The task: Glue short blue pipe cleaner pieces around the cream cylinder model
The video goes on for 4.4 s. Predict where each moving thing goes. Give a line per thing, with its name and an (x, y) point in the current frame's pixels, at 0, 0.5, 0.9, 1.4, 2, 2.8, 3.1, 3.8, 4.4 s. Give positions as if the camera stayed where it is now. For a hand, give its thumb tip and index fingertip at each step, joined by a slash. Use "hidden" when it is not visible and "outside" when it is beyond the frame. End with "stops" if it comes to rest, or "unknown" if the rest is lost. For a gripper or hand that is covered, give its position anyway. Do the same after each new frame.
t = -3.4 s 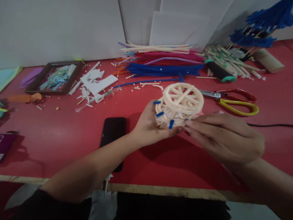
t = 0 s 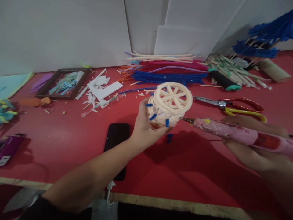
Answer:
cream cylinder model: (170, 105) (170, 105) (166, 102) (156, 97) (157, 98) (163, 103) (165, 105) (180, 113) (182, 114)
pink hot glue gun: (236, 133) (237, 134) (234, 130) (203, 126) (206, 125) stops
short blue pipe cleaner piece: (167, 123) (167, 123) (164, 119) (158, 111) (158, 112) (162, 120) (163, 122) (174, 130) (175, 131)
left hand: (179, 125)/(156, 101) (179, 125)/(155, 101) (175, 121)/(153, 99) (174, 116)/(149, 101) (173, 116)/(150, 99) unknown
right hand: (224, 134)/(224, 139) (224, 133)/(223, 137) (223, 132)/(221, 129) (204, 125)/(196, 122) (175, 136)/(173, 140) (184, 139)/(168, 140) (188, 135)/(177, 139) (192, 128)/(198, 124) (189, 128)/(197, 123)

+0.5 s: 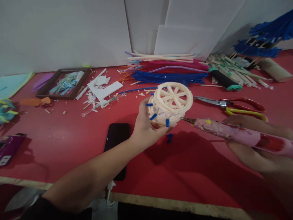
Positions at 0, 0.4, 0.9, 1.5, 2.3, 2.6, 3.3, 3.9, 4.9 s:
cream cylinder model: (171, 105) (166, 102) (156, 97) (157, 98) (164, 103) (166, 105) (181, 113) (182, 114) (185, 114)
pink hot glue gun: (238, 134) (235, 131) (204, 126) (207, 125) stops
short blue pipe cleaner piece: (168, 123) (165, 119) (158, 111) (159, 112) (162, 120) (163, 122) (174, 130) (175, 131) (177, 132)
left hand: (179, 125)/(156, 101) (175, 121)/(153, 99) (174, 116)/(150, 101) (174, 116)/(150, 99) unknown
right hand: (225, 133)/(224, 137) (224, 132)/(222, 129) (205, 125)/(197, 123) (175, 137)/(173, 140) (184, 140)/(168, 140) (189, 135)/(177, 139) (193, 128)/(198, 124) (189, 128)/(198, 123) (200, 131)/(195, 126)

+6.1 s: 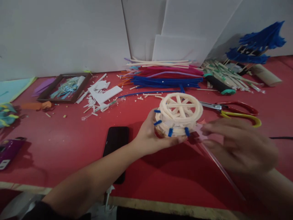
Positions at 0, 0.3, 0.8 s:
short blue pipe cleaner piece: (170, 132) (169, 127) (155, 121)
short blue pipe cleaner piece: (187, 131) (189, 130) (165, 130)
left hand: (185, 141)/(171, 113) (191, 147)/(189, 125) (193, 151)/(184, 122)
right hand: (201, 134)/(199, 130) (200, 131)/(197, 132) (195, 139)/(190, 139)

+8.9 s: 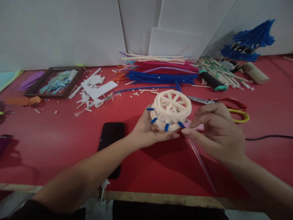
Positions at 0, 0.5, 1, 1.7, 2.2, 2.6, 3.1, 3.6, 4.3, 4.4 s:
cream cylinder model: (171, 112) (175, 116) (176, 116) (138, 94) (153, 99) (173, 112) (175, 114) (175, 116) (178, 118) (179, 118)
short blue pipe cleaner piece: (154, 121) (157, 121) (157, 121) (128, 109) (140, 108) (154, 116) (154, 116) (159, 124) (161, 125) (162, 125)
short blue pipe cleaner piece: (167, 127) (169, 129) (169, 130) (139, 107) (151, 112) (162, 126) (162, 127) (175, 131) (177, 133) (178, 133)
short blue pipe cleaner piece: (181, 125) (185, 130) (185, 131) (150, 96) (165, 108) (177, 128) (177, 130) (189, 126) hidden hidden
short blue pipe cleaner piece: hidden hidden hidden (162, 140) (175, 134) (192, 121) (192, 119) (193, 116) (195, 122) (196, 123)
left hand: (181, 132)/(169, 107) (185, 142)/(181, 118) (186, 142)/(181, 117) (163, 106)/(145, 91) (169, 117)/(153, 99) (174, 135)/(165, 114) (172, 136)/(166, 112) (178, 140)/(180, 119) (176, 145)/(180, 126) (176, 145)/(180, 126)
right hand: (182, 127)/(188, 128) (185, 130)/(182, 131) (186, 131)/(184, 133) (173, 138)/(171, 138) (175, 132)/(175, 136) (194, 120)/(196, 124) (189, 122)/(192, 125) (195, 127)/(189, 126) (191, 134)/(189, 134) unknown

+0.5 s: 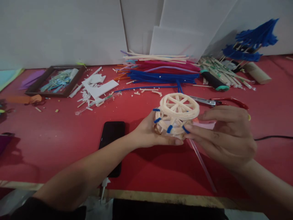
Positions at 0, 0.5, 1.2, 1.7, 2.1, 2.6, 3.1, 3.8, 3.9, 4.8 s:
cream cylinder model: (176, 116) (177, 116) (139, 94) (154, 98) (174, 112) (176, 113) (176, 116) (179, 118) (180, 118) (164, 109)
short blue pipe cleaner piece: (157, 120) (158, 121) (129, 108) (141, 108) (154, 115) (155, 115) (160, 124) (162, 124) (163, 124) (150, 113)
short blue pipe cleaner piece: (169, 129) (170, 130) (140, 106) (152, 112) (163, 125) (163, 126) (176, 130) (178, 132) (178, 133) (158, 120)
short blue pipe cleaner piece: (186, 130) (186, 131) (151, 95) (166, 108) (178, 128) (178, 129) (190, 125) hidden hidden (169, 120)
short blue pipe cleaner piece: hidden hidden (163, 139) (175, 134) (193, 121) (193, 119) (194, 116) (197, 122) (197, 123) hidden
left hand: (186, 142)/(182, 118) (187, 141)/(182, 117) (164, 105)/(146, 91) (170, 117)/(154, 98) (175, 135)/(166, 113) (172, 135)/(167, 111) (179, 140)/(181, 118) (177, 144)/(181, 126) (177, 144)/(181, 126) (168, 125)/(157, 108)
right hand: (186, 130)/(183, 130) (187, 131)/(185, 132) (174, 138)/(172, 137) (176, 132)/(176, 135) (195, 120)/(197, 124) (189, 122)/(193, 125) (196, 126)/(190, 125) (192, 133)/(190, 133) unknown

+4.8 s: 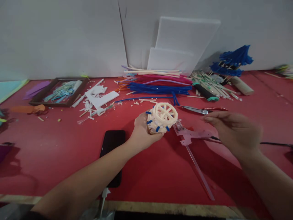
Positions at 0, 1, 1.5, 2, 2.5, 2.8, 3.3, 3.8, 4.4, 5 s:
cream cylinder model: (162, 119) (159, 119) (157, 119) (152, 112) (150, 108) stops
pink hot glue gun: (189, 134) (189, 134) (189, 134) (189, 134) (189, 134) (189, 134) (186, 134) (247, 120) (244, 117) (244, 117)
small bunch of blue pipe cleaner strips: (175, 100) (175, 100) (175, 100) (175, 100) (175, 100) (175, 100) (175, 100) (175, 100) (173, 95) (167, 118)
left hand: (167, 134)/(156, 117) (171, 151)/(140, 99) (170, 141)/(141, 105) (151, 126)/(138, 109) (137, 124)/(131, 106) (142, 127)/(143, 112) (153, 133)/(161, 137) (153, 132)/(159, 134) (165, 142)/(170, 127) (169, 133)/(163, 127)
right hand: (208, 115)/(204, 117) (195, 124)/(199, 125) (194, 125)/(197, 126) (212, 108)/(206, 121) (244, 93)/(239, 105) (233, 96)/(238, 112) (196, 137)/(186, 133) (257, 130)/(257, 128) (171, 102)/(174, 97) (167, 129)/(173, 137)

